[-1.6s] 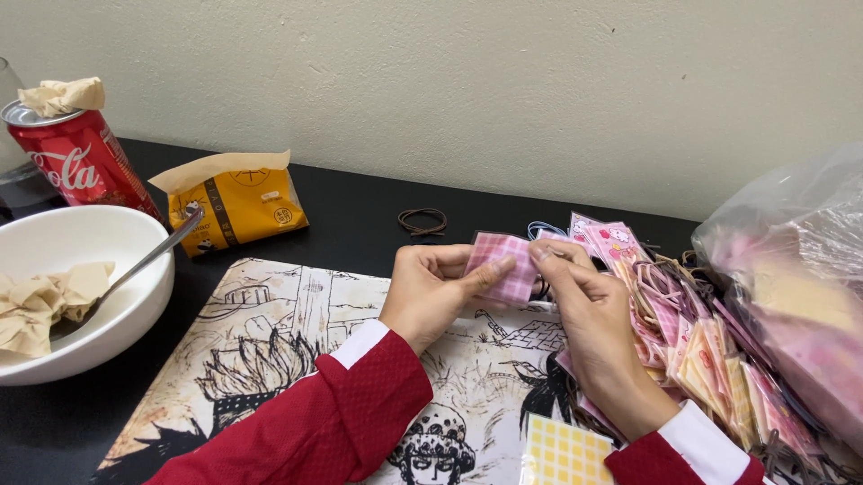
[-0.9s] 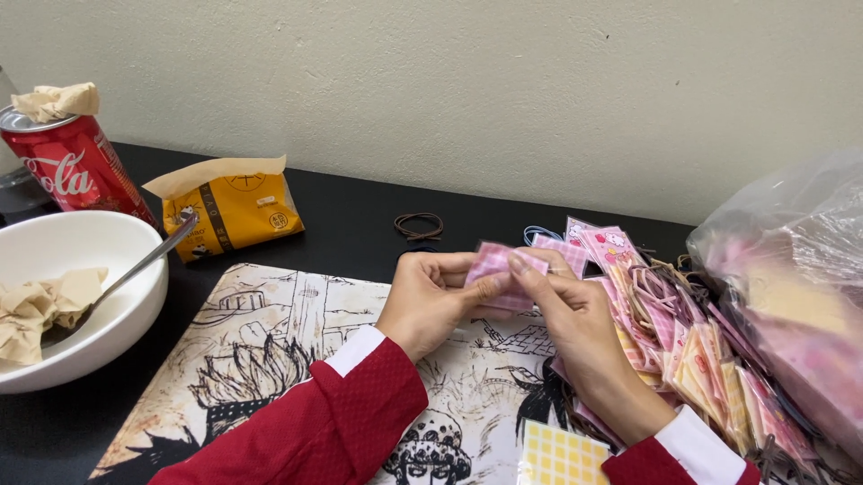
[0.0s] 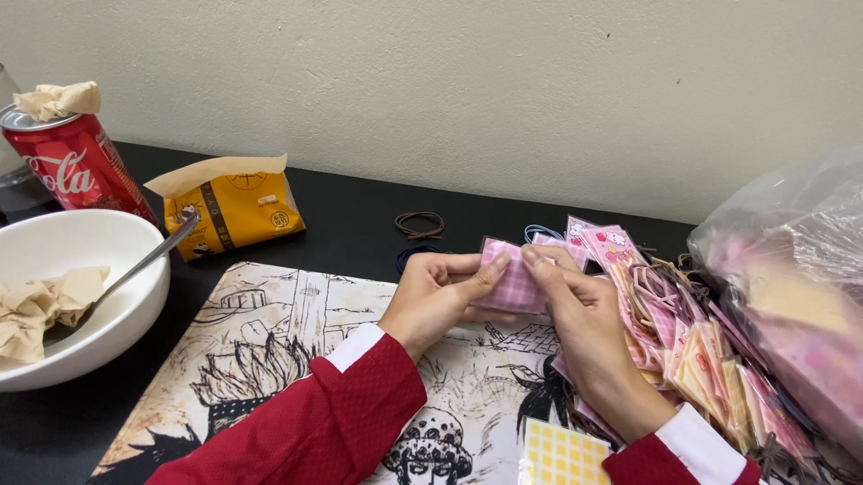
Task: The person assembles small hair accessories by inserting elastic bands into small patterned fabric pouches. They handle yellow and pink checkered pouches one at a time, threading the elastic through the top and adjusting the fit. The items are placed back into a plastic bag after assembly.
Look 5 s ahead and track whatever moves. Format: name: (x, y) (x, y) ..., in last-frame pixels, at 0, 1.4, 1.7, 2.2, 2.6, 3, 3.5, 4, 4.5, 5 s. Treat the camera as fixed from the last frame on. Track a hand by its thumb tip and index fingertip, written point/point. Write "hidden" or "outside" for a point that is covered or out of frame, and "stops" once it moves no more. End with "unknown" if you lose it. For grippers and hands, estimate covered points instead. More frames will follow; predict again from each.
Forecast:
left hand: (507, 268)/(520, 261) (499, 260)/(494, 245) (501, 265)/(497, 247) (503, 264)/(502, 248) (509, 286)/(504, 261) (511, 276)/(505, 257) (492, 243)/(502, 253) (494, 253)/(499, 249) (485, 246)/(496, 246) (485, 243)/(496, 242)
right hand: (534, 261)/(509, 268) (543, 267)/(540, 249) (536, 269)/(533, 249) (544, 255)/(532, 255) (546, 260)/(543, 246) (542, 261)/(537, 248) (542, 260)/(536, 247) (540, 261)/(536, 248) (547, 259)/(544, 248) (542, 262)/(543, 246)

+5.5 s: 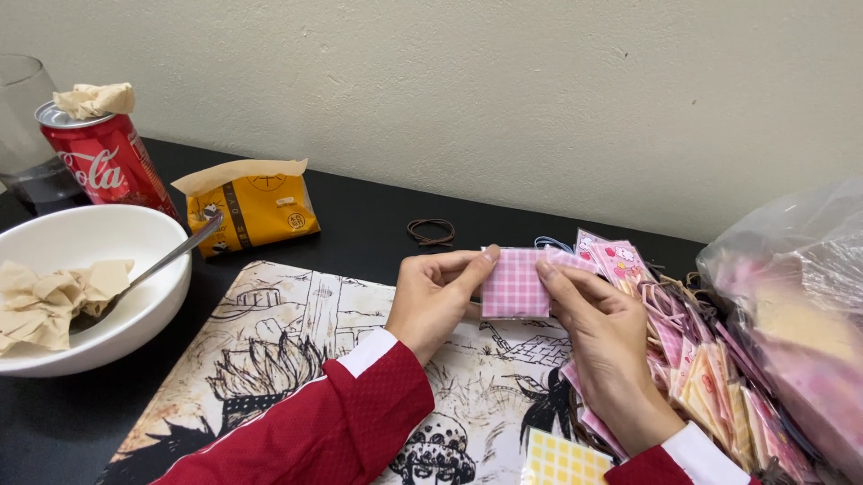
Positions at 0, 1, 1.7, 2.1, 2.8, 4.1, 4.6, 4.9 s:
pink checkered pouch: (515, 283) (504, 288) (518, 285) outside outside stops
yellow checkered pouch: (566, 461) (566, 461) (566, 461) (572, 449) (581, 429) (527, 382) (511, 330) (481, 289)
left hand: (497, 252)/(508, 255) (515, 272)/(515, 266) (496, 260)/(500, 254) (511, 283)/(517, 268) (586, 437)/(593, 382) (564, 395)/(559, 378) (541, 313)/(542, 279) (509, 268)/(494, 258)
right hand: (545, 277)/(544, 263) (539, 278)/(534, 260) (542, 269)/(541, 270) (847, 298)/(862, 312) outside outside (818, 465)/(835, 462) (582, 273)/(588, 260)

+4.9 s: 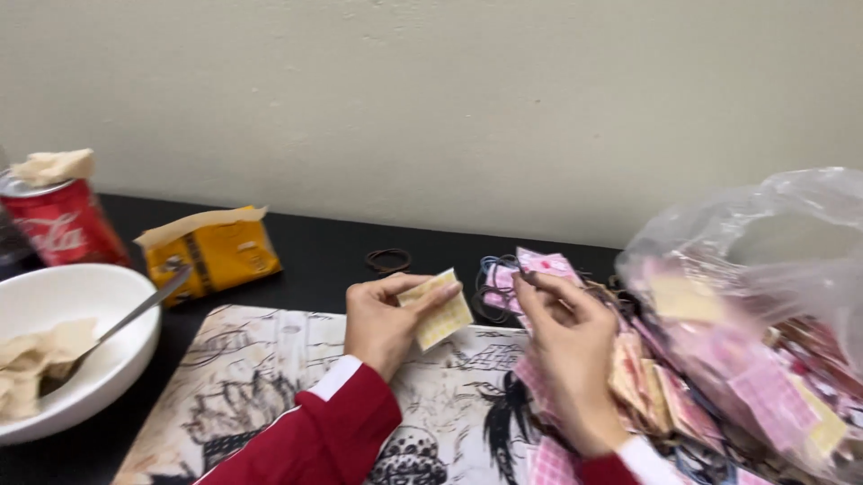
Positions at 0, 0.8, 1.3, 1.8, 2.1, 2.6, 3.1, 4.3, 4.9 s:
yellow checkered pouch: (436, 309) (451, 299) (452, 307) (457, 316) (459, 317) (450, 312) (442, 302) (422, 284) (434, 296)
gray-brown hair elastic: (507, 279) (488, 283) (476, 286) (478, 291) (484, 291) (482, 294) (483, 296) (473, 308) (423, 336)
left hand: (457, 288)/(445, 280) (466, 299)/(458, 280) (458, 299)/(458, 283) (459, 306)/(462, 293) (459, 311)/(463, 293) (447, 306)/(455, 286) (451, 298)/(439, 255) (423, 281)/(414, 266) (449, 313)/(426, 245)
right hand: (517, 286)/(521, 274) (459, 300)/(470, 287) (468, 300)/(470, 285) (471, 300)/(467, 292) (482, 290)/(475, 294) (492, 282)/(483, 286) (495, 286)/(484, 289) (482, 299)/(499, 271) (434, 326)/(437, 304)

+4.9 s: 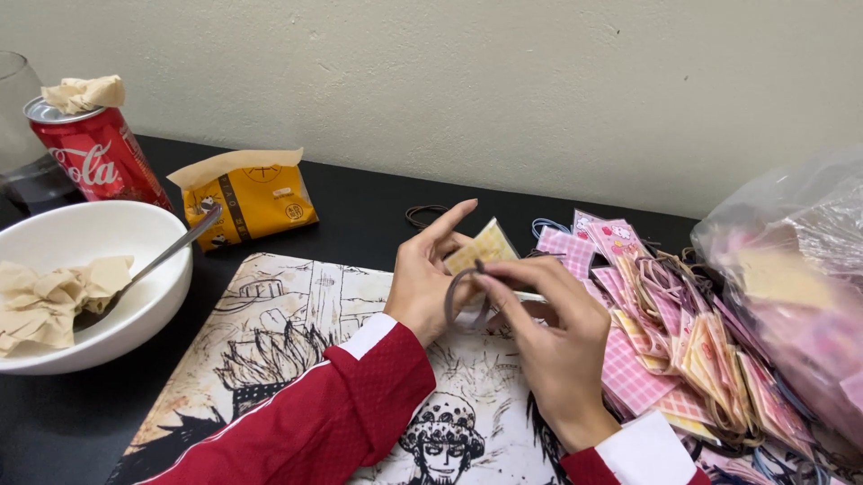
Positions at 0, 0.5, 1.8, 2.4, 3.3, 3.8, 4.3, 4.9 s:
yellow checkered pouch: (483, 256) (475, 250) (484, 259) (487, 261) (489, 261) (497, 258) (504, 265) (509, 262)
gray-brown hair elastic: (468, 299) (516, 274) (529, 282) (532, 271) (536, 259) (547, 258) hidden hidden
left hand: (499, 276)/(475, 199) (503, 247)/(502, 268) (514, 270)/(504, 245) (524, 280)/(512, 249) (531, 284)/(518, 258) (518, 254)/(506, 244) (518, 261)/(509, 249) (519, 251)/(512, 246)
right hand: (481, 290)/(487, 264) (522, 259)/(517, 245) (513, 259)/(525, 248) (517, 259)/(527, 256) (507, 255)/(507, 248) (523, 250)/(530, 244) (521, 250)/(511, 254) (514, 254)/(496, 274)

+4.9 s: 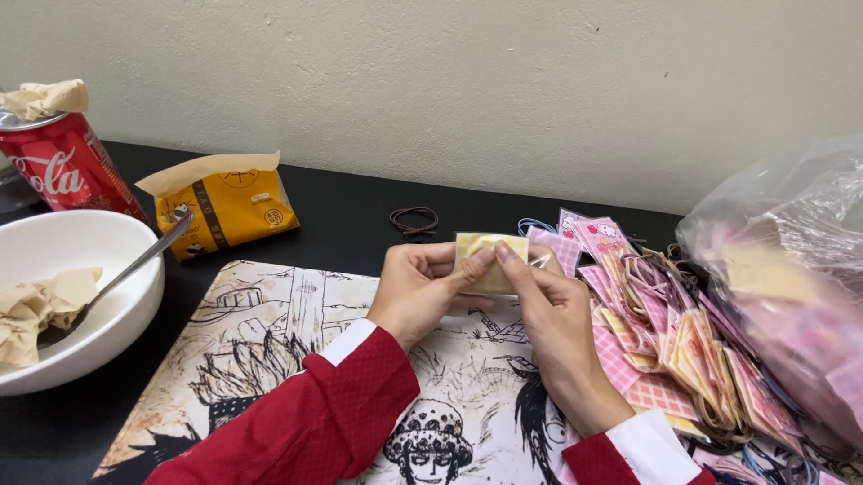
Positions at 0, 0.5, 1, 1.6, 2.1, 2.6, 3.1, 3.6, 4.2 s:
yellow checkered pouch: (491, 264) (469, 246) (466, 282) (479, 292) (471, 286) (480, 286) (477, 278) stops
left hand: (501, 252)/(495, 247) (473, 230)/(468, 214) (478, 274)/(480, 267) (475, 277)/(476, 261) (463, 257)/(468, 245) (474, 292)/(472, 244) (469, 282)/(463, 254) (462, 259)/(467, 256) (463, 258)/(468, 257)
right hand: (495, 255)/(478, 276) (496, 266)/(513, 235) (503, 268)/(509, 249) (508, 266)/(534, 245) (527, 248)/(503, 256) (514, 257)/(508, 251) (509, 265)/(511, 250) (509, 264)/(511, 249) (511, 264)/(519, 248)

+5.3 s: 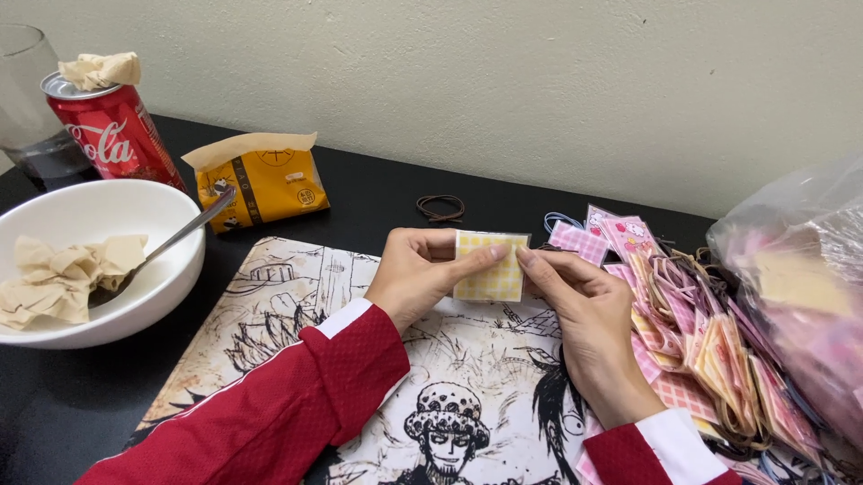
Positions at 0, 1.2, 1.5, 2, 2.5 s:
left hand: (510, 256)/(500, 244) (491, 235)/(490, 226) (486, 236)/(487, 228) (481, 230)/(483, 225) (475, 230)/(478, 224)

